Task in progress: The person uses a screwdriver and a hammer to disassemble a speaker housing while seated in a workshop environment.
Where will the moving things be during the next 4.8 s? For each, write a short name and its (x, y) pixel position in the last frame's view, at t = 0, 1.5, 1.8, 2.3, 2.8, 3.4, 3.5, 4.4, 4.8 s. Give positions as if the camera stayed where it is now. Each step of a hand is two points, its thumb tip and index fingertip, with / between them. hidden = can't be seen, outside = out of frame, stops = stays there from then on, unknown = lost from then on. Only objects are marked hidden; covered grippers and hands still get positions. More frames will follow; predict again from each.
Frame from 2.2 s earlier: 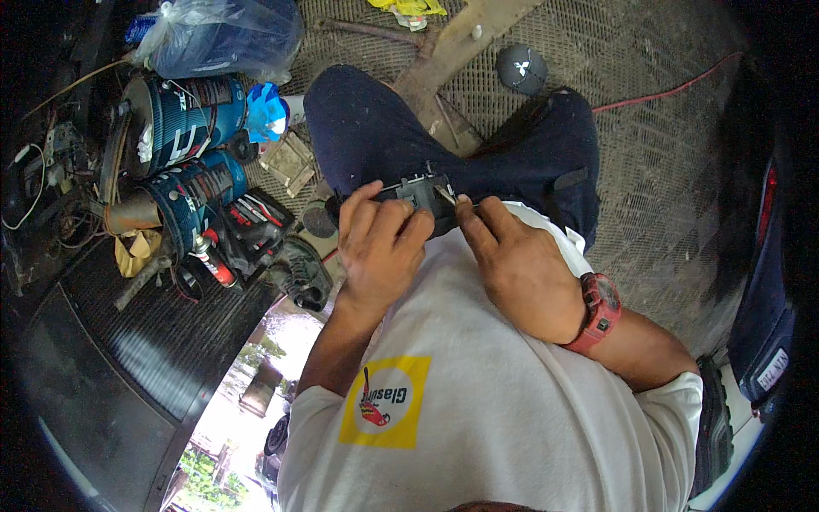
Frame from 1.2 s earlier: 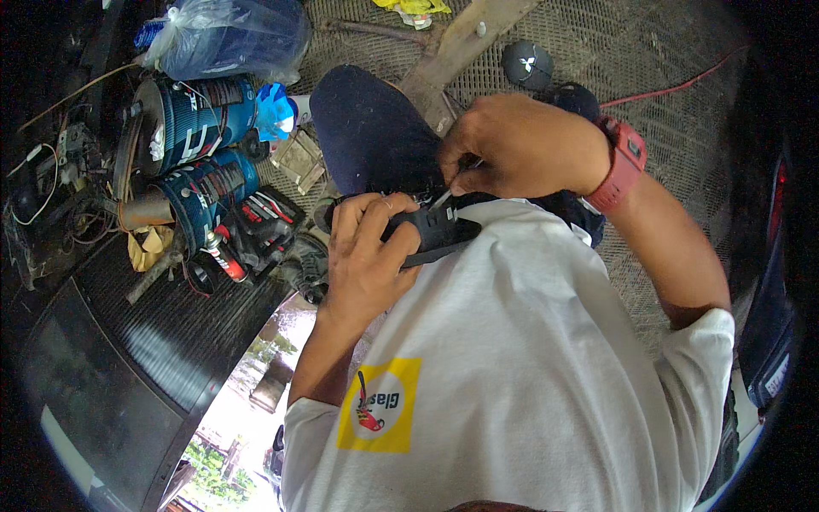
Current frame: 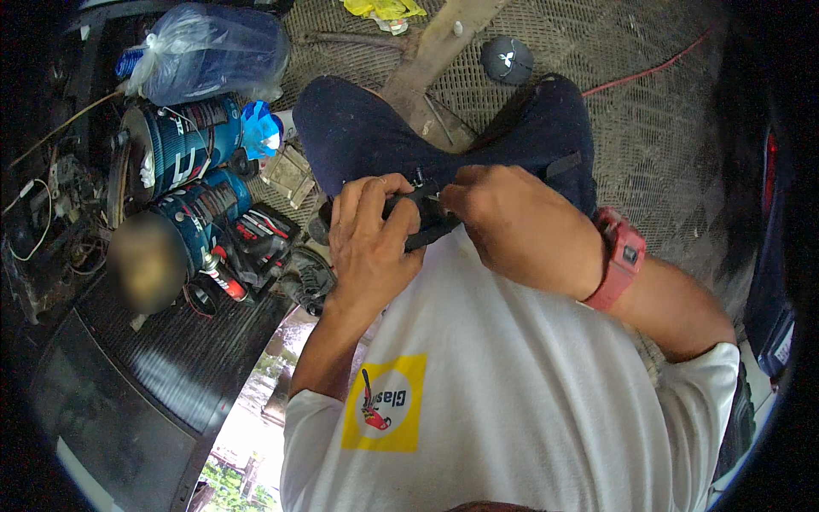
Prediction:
black plastic housing: (407, 215) (412, 217) (404, 218) (403, 212) (401, 217) (402, 212) (402, 211) (395, 214) (381, 236)
flathead screwdriver: (438, 196) (424, 180) (436, 178) (453, 165) (438, 177) (444, 170) (444, 170) (459, 184) (422, 194)
left hand: (409, 229)/(399, 226) (434, 246)/(396, 243) (440, 252)/(411, 199) (428, 248)/(405, 184) (428, 249)/(406, 188) (429, 242)/(407, 183) (429, 242)/(408, 181) (416, 249)/(386, 191) (395, 277)/(354, 205)
right hand: (478, 219)/(453, 202) (448, 247)/(413, 180) (456, 236)/(425, 179) (466, 233)/(434, 169) (452, 235)/(434, 173) (449, 232)/(426, 167) (451, 231)/(428, 168) (445, 239)/(431, 179) (423, 264)/(414, 205)

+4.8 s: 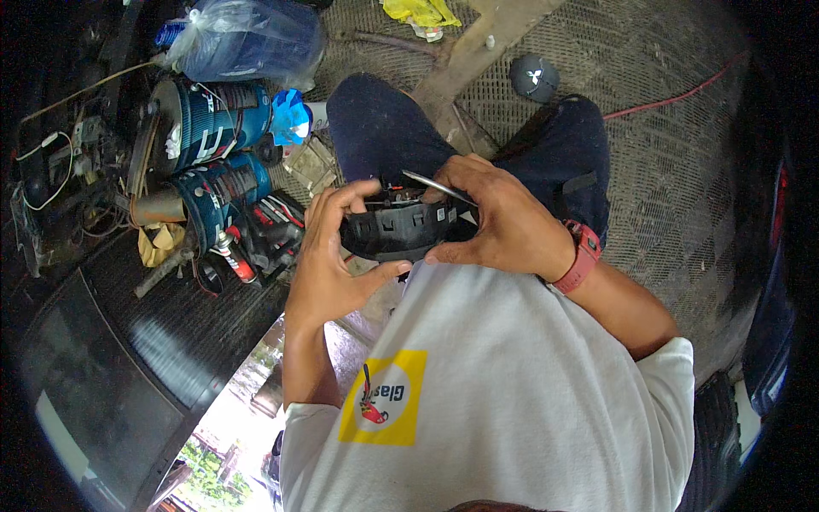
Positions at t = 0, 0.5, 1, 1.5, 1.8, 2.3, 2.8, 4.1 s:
black plastic housing: (402, 225) (411, 226) (419, 227) (425, 223) (430, 222) (425, 224) (415, 188) (435, 190)
flathead screwdriver: (445, 191) (457, 207) (473, 216) (482, 214) (475, 197) (461, 199) (449, 182) (506, 166)
left hand: (410, 267)/(379, 193) (426, 264)/(403, 200) (423, 258)/(418, 202) (408, 250)/(423, 200) (413, 245)/(433, 199) (410, 243)/(428, 199) (413, 200)/(414, 152) (453, 220)/(435, 168)
right hand: (438, 258)/(437, 199) (476, 231)/(451, 191) (494, 222)/(481, 213) (497, 216)/(487, 210) (488, 196)/(482, 193) (475, 199)/(472, 192) (477, 229)/(465, 194) (474, 203)/(467, 148)

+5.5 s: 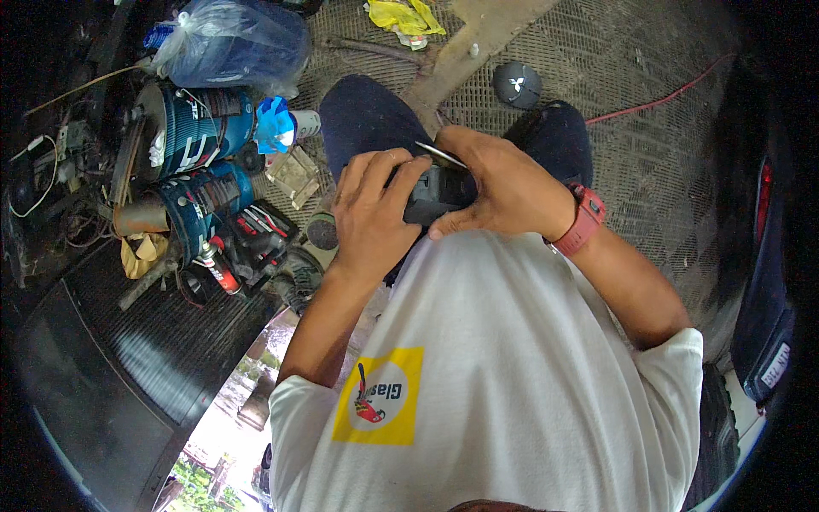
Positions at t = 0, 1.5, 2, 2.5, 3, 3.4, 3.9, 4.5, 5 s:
black plastic housing: (430, 192) (442, 169) (433, 176) (408, 205) (413, 192) (414, 186) stops
flathead screwdriver: (448, 157) (464, 141) (463, 151) (435, 181) (431, 174) (431, 169) (436, 160) (445, 166) (435, 164)
left hand: (410, 205)/(422, 163) (425, 169)/(420, 129) (430, 182)/(383, 138) (400, 206)/(360, 180) (402, 201)/(378, 160) (404, 196)/(381, 152) (432, 221)/(420, 206) (431, 217)/(417, 196) (421, 219)/(414, 192)
right hand: (442, 232)/(439, 154) (457, 207)/(454, 142) (461, 216)/(458, 150) (430, 249)/(426, 179) (426, 240)/(431, 173) (424, 231)/(432, 166) (425, 216)/(434, 159) stops

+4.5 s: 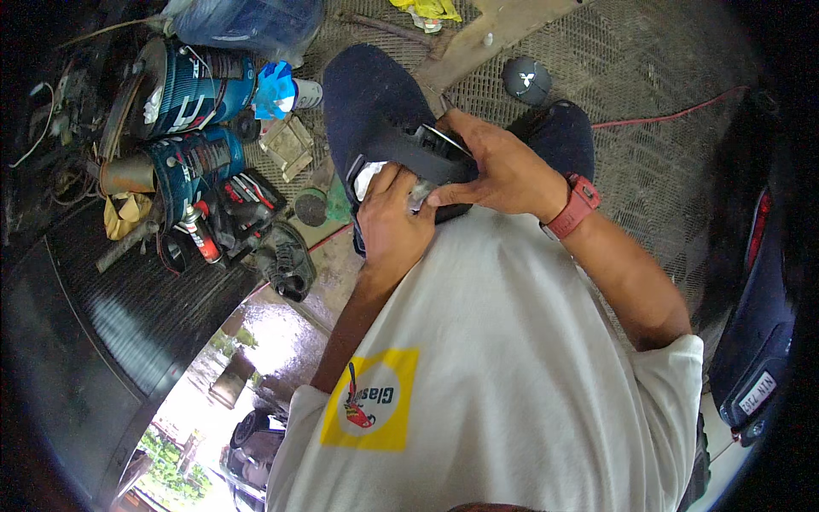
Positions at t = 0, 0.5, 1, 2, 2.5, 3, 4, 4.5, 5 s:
black plastic housing: (412, 159) (410, 158) (402, 162) (347, 173) (341, 170) (339, 165) (346, 156) (377, 160) (387, 185)
flathead screwdriver: (450, 142) (440, 139) (448, 140) (410, 169) (406, 188) (399, 185) (422, 159) (432, 147) (435, 164)
left hand: (428, 195)/(416, 172) (417, 197)/(413, 168) (433, 208)/(403, 173) (373, 202)/(335, 169) (363, 202)/(334, 179) (350, 187)/(329, 162) (367, 175)/(335, 160) (378, 198)/(339, 132) (349, 193)/(397, 153)
right hand: (433, 202)/(436, 133) (428, 197)/(441, 137) (426, 156)/(433, 141) (401, 188)/(391, 177) (416, 190)/(418, 189) (411, 189)/(415, 184) (409, 170)/(407, 149) (459, 146)/(450, 141) (457, 163)/(434, 160)

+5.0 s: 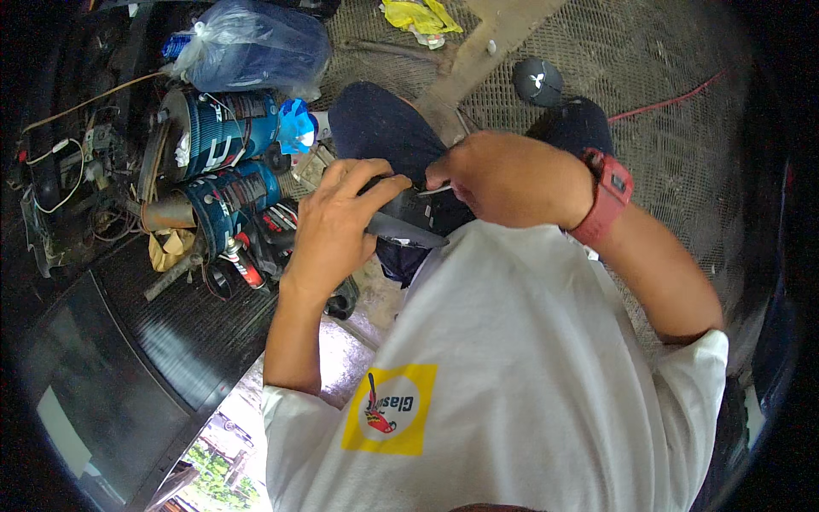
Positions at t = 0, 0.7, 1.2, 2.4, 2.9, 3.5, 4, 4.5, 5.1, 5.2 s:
black plastic housing: (399, 214) (393, 206) (395, 192) (371, 165) (376, 185) (345, 224) (349, 223) (361, 226) (370, 223) (370, 223)
flathead screwdriver: (440, 189) (419, 190) (417, 178) hidden (451, 111) (450, 125) (398, 182) (399, 187) (376, 174) (376, 175)
left hand: (366, 225)/(403, 184) (378, 217)/(392, 175) (396, 217)/(394, 163) (347, 163)/(364, 133) (346, 196)/(361, 153) (322, 242)/(309, 209) (323, 243)/(313, 206) (347, 251)/(350, 204) (360, 225)/(361, 192) (360, 224)/(362, 191)
right hand: (460, 186)/(439, 186) (444, 200)/(432, 192) (441, 205)/(429, 185) (386, 159)/(383, 154) (454, 120)/(440, 114) (428, 138)/(421, 143) (390, 214)/(384, 195) (390, 219)/(386, 197) (384, 224)/(387, 193) (384, 224)/(387, 193)

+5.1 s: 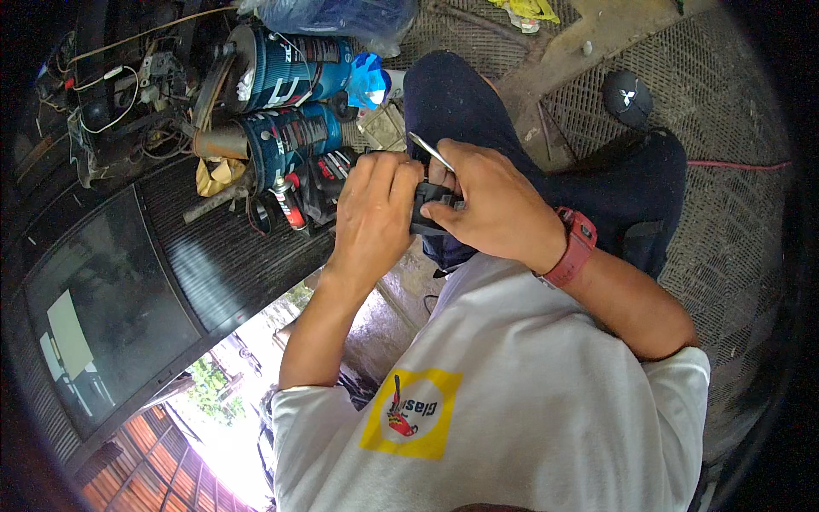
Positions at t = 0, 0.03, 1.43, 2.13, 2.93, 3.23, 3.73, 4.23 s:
black plastic housing: (420, 205) (420, 205) (436, 207) (434, 204) (434, 210) (432, 211) (440, 216) (431, 212)
flathead screwdriver: (438, 156) (438, 157) (467, 188) (466, 183) (470, 188) (457, 191) stops
left hand: (410, 203)/(418, 170) (410, 202)/(419, 170) (410, 204)/(428, 169) (410, 209)/(427, 165) (418, 224)/(430, 181) (415, 222)/(429, 182) (428, 228)/(435, 186) (415, 221)/(416, 181)
right hand: (434, 210)/(444, 178) (434, 209)/(444, 178) (481, 191)/(488, 186) (479, 181)/(485, 180) (484, 186)/(485, 180) (477, 183)/(484, 176) (521, 166)/(512, 153) (474, 202)/(480, 198)

